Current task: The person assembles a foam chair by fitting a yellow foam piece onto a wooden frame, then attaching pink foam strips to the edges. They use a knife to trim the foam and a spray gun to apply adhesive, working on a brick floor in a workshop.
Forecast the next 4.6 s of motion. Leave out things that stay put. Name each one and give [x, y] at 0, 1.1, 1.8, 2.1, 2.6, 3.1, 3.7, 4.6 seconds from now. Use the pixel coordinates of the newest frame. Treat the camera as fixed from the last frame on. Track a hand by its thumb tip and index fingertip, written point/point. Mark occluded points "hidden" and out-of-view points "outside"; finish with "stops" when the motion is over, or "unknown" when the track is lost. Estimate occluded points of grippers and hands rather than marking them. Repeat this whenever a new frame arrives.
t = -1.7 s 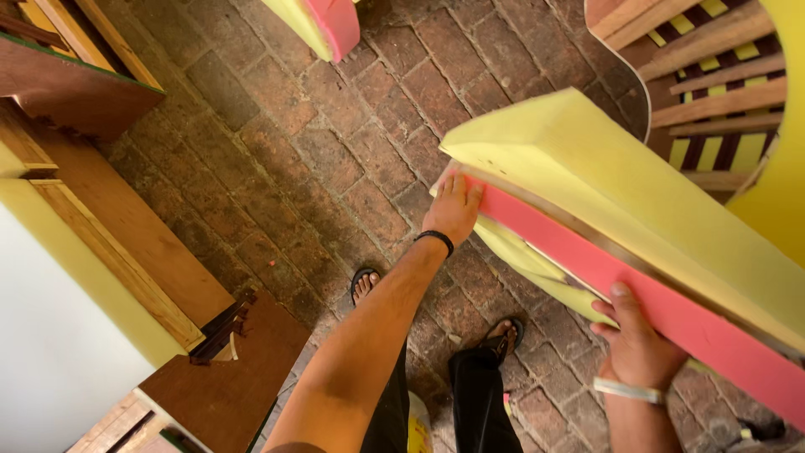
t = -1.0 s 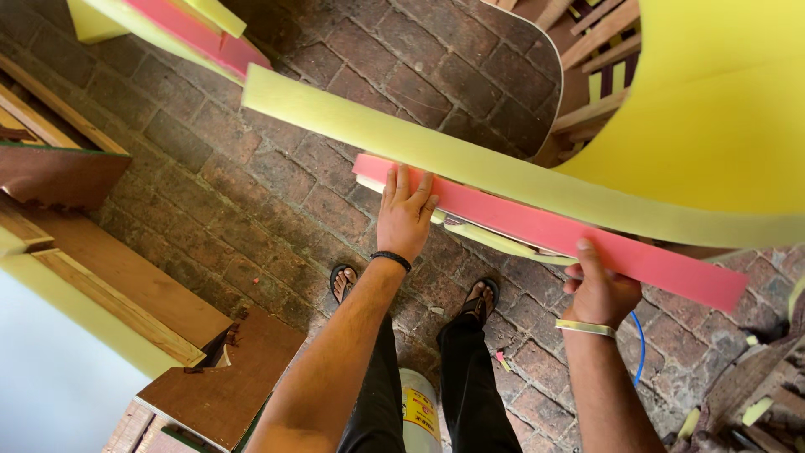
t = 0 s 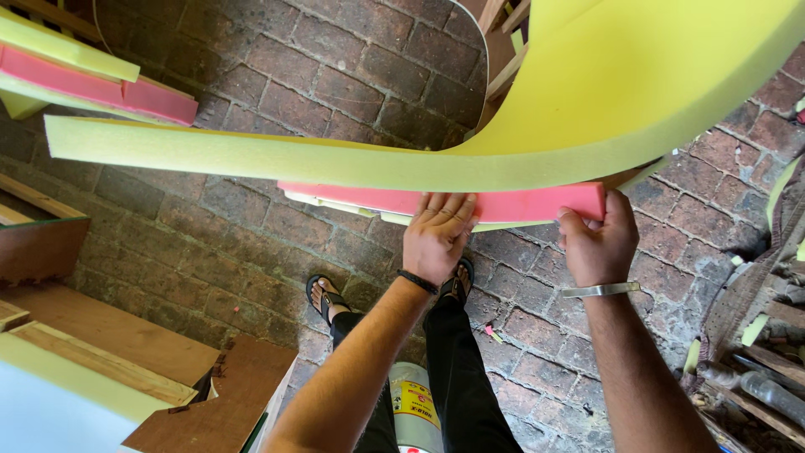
left hand: [472, 216]/[472, 191] [555, 239]/[561, 180] [538, 253]/[540, 198] [565, 347]/[565, 323] outside outside outside outside
right hand: [565, 211]/[581, 195] [575, 180]/[583, 162] [557, 240]/[576, 191] [644, 428]/[681, 408] outside outside outside outside

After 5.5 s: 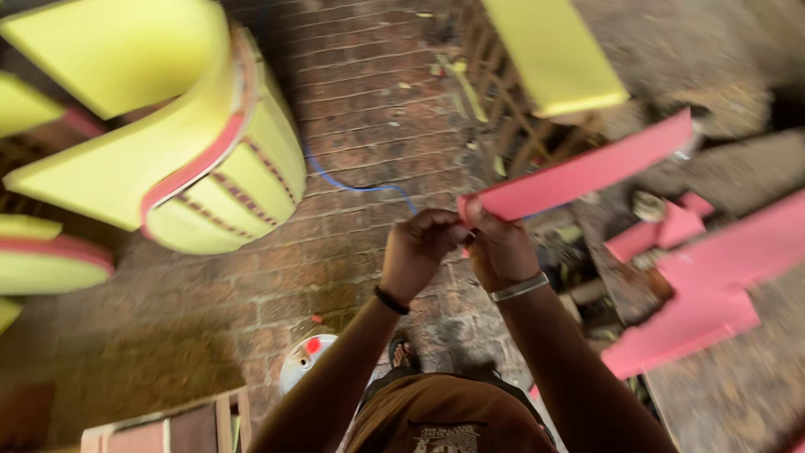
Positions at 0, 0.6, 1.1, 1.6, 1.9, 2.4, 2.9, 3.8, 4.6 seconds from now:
pink foam strip: [581, 174] [372, 109] [318, 8] [268, 18] [254, 45] [227, 39] [224, 38] [213, 29] [204, 15]
left hand: [461, 231]/[461, 219] [297, 172]/[290, 172] [264, 124]/[270, 129] [234, 120]/[237, 128] [227, 132]/[230, 142] [233, 129]/[223, 132] [254, 96]/[229, 102] [234, 77]/[229, 79] [215, 47]/[210, 49]
right hand: [478, 206]/[476, 199] [390, 92]/[377, 90] [304, 33]/[303, 33] [259, 63]/[257, 52] [252, 82]/[247, 73] [234, 81]/[233, 77] [233, 78]/[231, 72] [216, 47]/[215, 44] [214, 32]/[216, 31]

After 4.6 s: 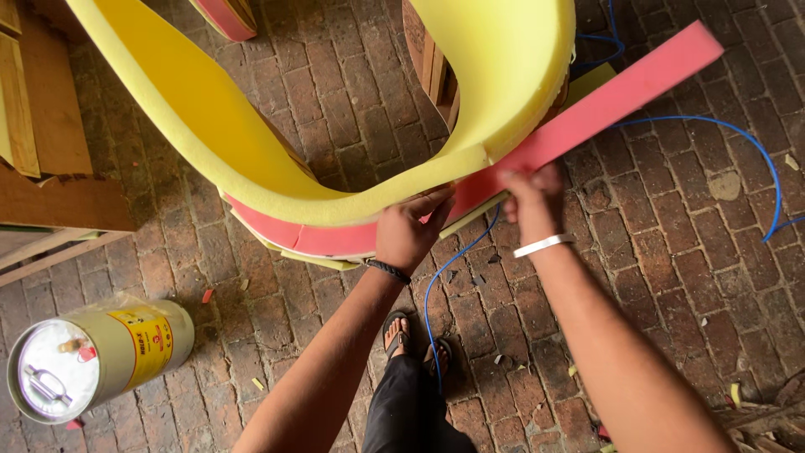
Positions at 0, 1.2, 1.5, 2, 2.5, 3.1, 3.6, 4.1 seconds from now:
pink foam strip: [516, 164] [500, 150] [490, 160] [482, 163] [479, 159] [462, 173] [462, 161] [434, 179]
left hand: [448, 201]/[447, 189] [466, 203]/[454, 173] [497, 193]/[477, 163] [537, 158]/[504, 130] [557, 119]/[517, 91] [549, 122]/[520, 91] [477, 197]/[455, 163] [373, 267]/[335, 247]
right hand: [503, 175]/[515, 170] [544, 109]/[551, 104] [538, 98]/[541, 92] [538, 66]/[539, 52] [517, 74]/[515, 62] [531, 106]/[526, 111] [502, 179]/[465, 142] [386, 257]/[349, 212]

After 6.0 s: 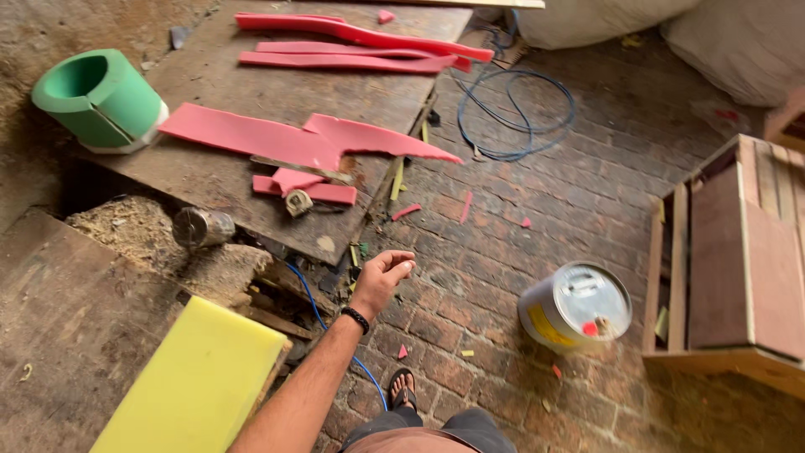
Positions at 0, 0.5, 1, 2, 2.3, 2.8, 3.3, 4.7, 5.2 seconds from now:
pink foam strip: [342, 62] [342, 62] [342, 62] [343, 64] [322, 102] [315, 129] [317, 129] [313, 84] [297, 93]
long knife blade: [302, 167] [302, 167] [283, 175] [455, 50] [426, 59] [391, 73] [377, 77] [366, 49] [369, 63]
left hand: [407, 264]/[412, 259] [404, 173]/[406, 171] [323, 190]/[300, 193] [394, 99]/[388, 84] [366, 105]/[357, 110] [362, 135]/[360, 117] [372, 130]/[366, 112] [354, 96]/[335, 78] [310, 147]/[292, 153]

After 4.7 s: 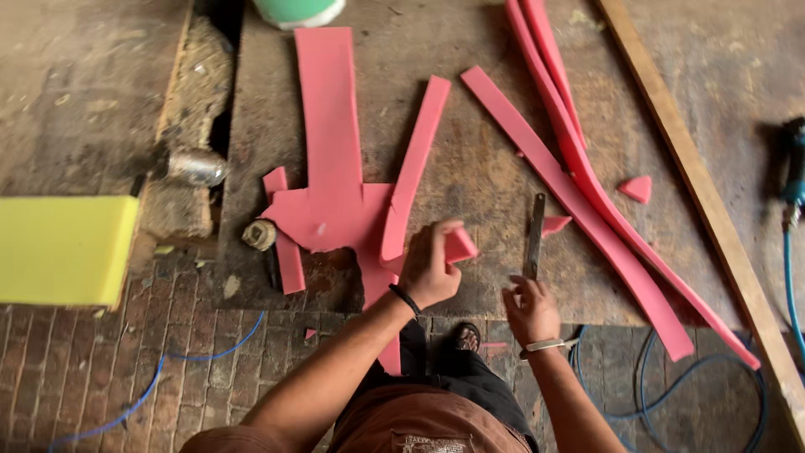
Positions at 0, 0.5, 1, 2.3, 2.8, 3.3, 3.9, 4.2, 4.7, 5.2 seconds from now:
pink foam strip: [398, 220] [337, 236] [63, 390] outside outside outside outside outside outside outside
long knife blade: [533, 245] [504, 263] hidden hidden hidden hidden hidden hidden hidden hidden
left hand: [449, 258]/[455, 225] [273, 284]/[263, 261] outside outside outside outside outside outside outside outside
right hand: [502, 291]/[510, 278] [353, 268]/[344, 263] [125, 359]/[126, 358] outside outside outside outside outside outside outside

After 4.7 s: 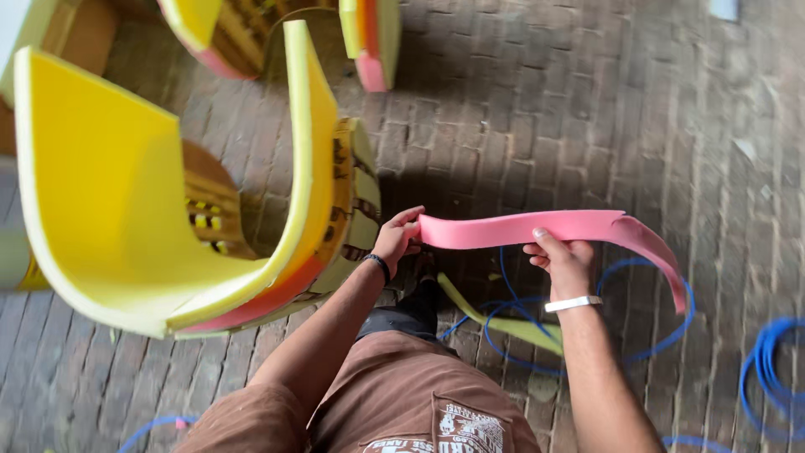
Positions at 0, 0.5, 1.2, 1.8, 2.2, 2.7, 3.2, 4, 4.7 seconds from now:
pink foam strip: [560, 225] [423, 117] [340, 171] [324, 164] [320, 159] [318, 163] [314, 162] [317, 135] [325, 145]
left hand: [420, 224]/[422, 208] [331, 215]/[334, 215] [286, 246]/[283, 256] [290, 258]/[282, 264] [326, 246]/[297, 240] [341, 217]/[309, 211] [344, 203]/[310, 196] [354, 188]/[317, 183] [354, 177]/[323, 170]
right hand: [540, 232]/[540, 230] [403, 141]/[403, 141] [338, 172]/[338, 171] [326, 167]/[323, 162] [321, 170]/[319, 166] [320, 174]/[318, 170] [316, 160]/[313, 155] [316, 142]/[314, 138] [317, 111]/[316, 107]

